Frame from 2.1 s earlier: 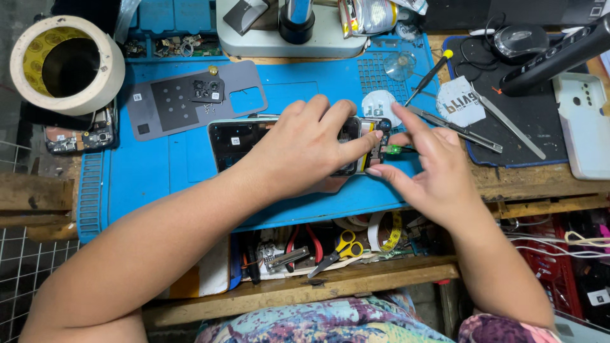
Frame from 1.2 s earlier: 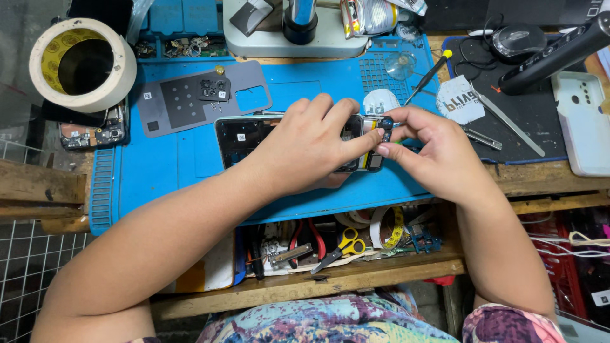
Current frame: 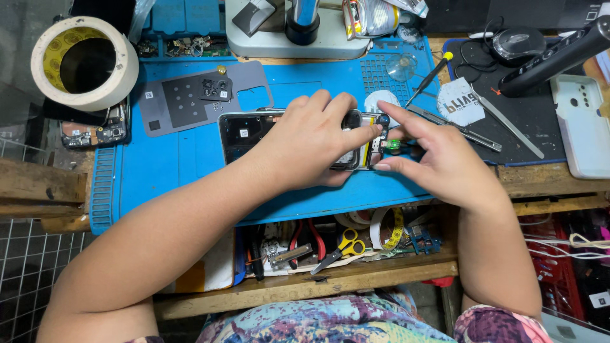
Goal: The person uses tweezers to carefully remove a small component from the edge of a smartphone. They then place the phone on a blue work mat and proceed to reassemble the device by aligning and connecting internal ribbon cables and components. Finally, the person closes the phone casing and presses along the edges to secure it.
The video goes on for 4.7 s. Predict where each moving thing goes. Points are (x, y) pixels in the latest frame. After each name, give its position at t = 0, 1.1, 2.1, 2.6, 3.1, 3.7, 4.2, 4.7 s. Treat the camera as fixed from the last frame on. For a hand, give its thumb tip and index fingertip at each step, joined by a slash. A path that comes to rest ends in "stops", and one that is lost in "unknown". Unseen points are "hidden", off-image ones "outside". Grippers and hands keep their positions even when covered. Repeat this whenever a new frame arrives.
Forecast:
charging cable with green-lit plug: (392, 146) (383, 154) (363, 205) (352, 231) stops
left hand: (341, 173)/(376, 130) (342, 183)/(365, 116) (357, 178)/(375, 80) (259, 180)/(263, 88) (259, 173)/(273, 96) (269, 173)/(287, 98) (271, 178)/(282, 103) (268, 182)/(280, 109)
right hand: (383, 166)/(381, 109) (384, 162)/(385, 150) (366, 244)/(352, 234) (368, 190)/(374, 139) (351, 180)/(351, 120) (360, 184)/(362, 120) (362, 189)/(360, 122) (363, 193)/(357, 123)

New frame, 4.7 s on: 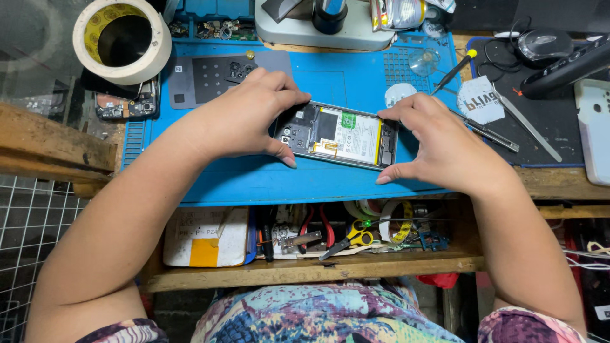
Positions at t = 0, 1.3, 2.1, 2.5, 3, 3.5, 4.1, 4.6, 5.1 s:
smartphone with exposed battery: (335, 134) (333, 136) (336, 136) (334, 132) (330, 133) (330, 134) (337, 136) (338, 139) (342, 157)
left hand: (288, 168)/(305, 97) (273, 160)/(289, 101) (274, 160)/(290, 105) (275, 159)/(290, 104) (276, 162)/(294, 106) (277, 162)/(293, 105) (280, 160)/(296, 99) (300, 131)/(296, 113) (305, 152)/(305, 137)
right hand: (383, 187)/(382, 116) (373, 182)/(379, 119) (391, 167)/(395, 126) (376, 169)/(380, 121) (350, 172)/(357, 113) (332, 171)/(350, 109) (378, 174)/(375, 113) (377, 174)/(381, 113) (412, 169)/(411, 159)

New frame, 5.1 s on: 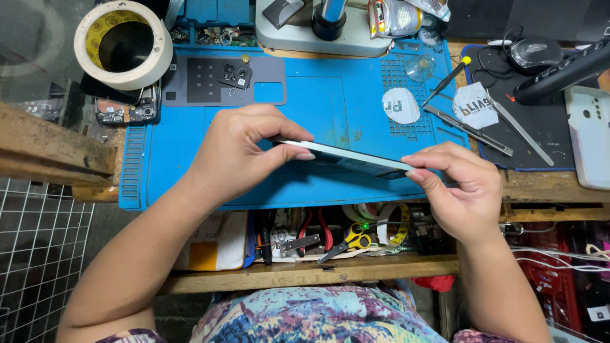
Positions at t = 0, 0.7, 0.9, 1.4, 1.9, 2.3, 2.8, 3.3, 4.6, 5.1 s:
smartphone with exposed battery: (343, 158) (345, 156) (347, 152) (355, 135) (350, 139) (345, 155) (337, 132) (335, 131) (338, 134) (340, 134)
left hand: (306, 153)/(306, 138) (288, 145)/(295, 133) (293, 135)/(296, 127) (310, 176)/(324, 103) (294, 150)/(327, 121) (301, 158)/(335, 130) (313, 138)/(318, 110) (313, 136)/(316, 110) (329, 130)/(327, 122) (329, 132)/(330, 121)
right hand: (411, 170)/(410, 160) (405, 173)/(399, 156) (408, 164)/(402, 149) (424, 121)/(406, 121) (424, 120)/(412, 105) (359, 179)/(349, 161) (374, 140)/(351, 125) (372, 139)/(349, 121) (362, 136)/(347, 119) (360, 135)/(347, 119)

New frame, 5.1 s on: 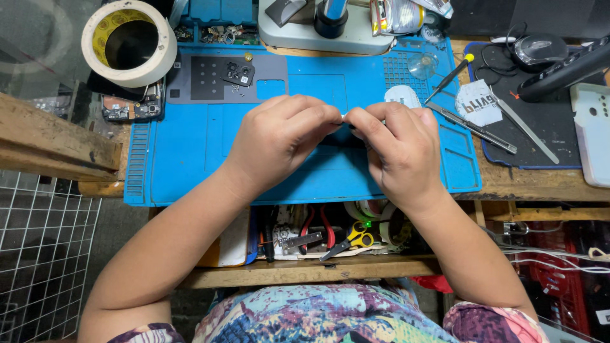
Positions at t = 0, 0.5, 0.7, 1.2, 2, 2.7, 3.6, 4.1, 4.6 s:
smartphone with exposed battery: (343, 131) (344, 131) (343, 132) (344, 132) (356, 133) (356, 132) (358, 132) (357, 122) (355, 120)
left hand: (333, 128)/(334, 117) (335, 128)/(334, 118) (335, 127)/(334, 118) (334, 128)/(335, 116) (334, 134)/(338, 121) (332, 132)/(340, 120) (324, 133)/(350, 117) (336, 157)/(349, 90) (327, 149)/(346, 88)
right hand: (364, 132)/(351, 115) (364, 132)/(352, 117) (366, 131)/(352, 117) (366, 132)/(351, 116) (394, 132)/(389, 119) (439, 97)/(447, 92) (401, 136)/(399, 115) (401, 120)/(398, 99) (457, 207)/(450, 198)

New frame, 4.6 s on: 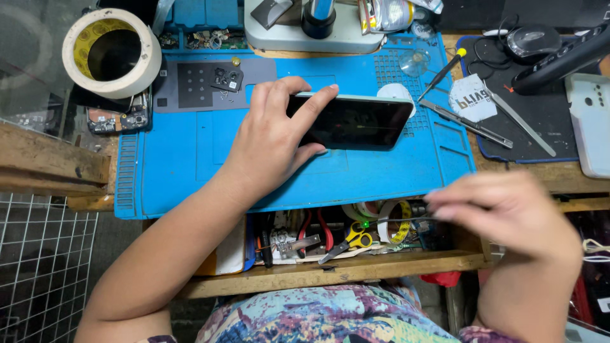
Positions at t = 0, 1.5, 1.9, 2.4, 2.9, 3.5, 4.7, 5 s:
charging cable with green-lit plug: (366, 224) (415, 127) (410, 131) (408, 132) stops
right hand: (450, 204)/(443, 195) (426, 136)/(424, 118) (419, 137)/(416, 122) (412, 139)/(412, 122) (407, 115)/(407, 100) (373, 116)/(406, 114) (396, 119)/(399, 110) (377, 113)/(404, 115)

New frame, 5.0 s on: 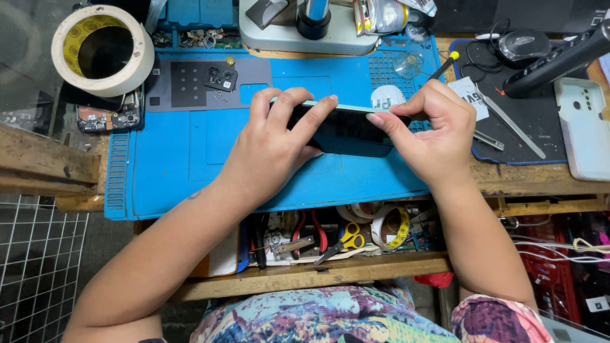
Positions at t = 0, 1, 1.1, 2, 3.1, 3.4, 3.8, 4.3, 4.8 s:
left hand: (314, 155)/(334, 101) (315, 156)/(335, 102) (315, 156)/(336, 103) (315, 157)/(335, 105) (314, 159)/(313, 91) (309, 159)/(314, 93) (308, 159)/(313, 100) stops
right hand: (374, 116)/(401, 118) (366, 121)/(401, 118) (372, 122)/(398, 118) (411, 129)/(412, 114) (393, 119)/(387, 105) (391, 119)/(385, 104) (392, 139)/(383, 115) (391, 134)/(382, 110) (391, 135)/(382, 109)

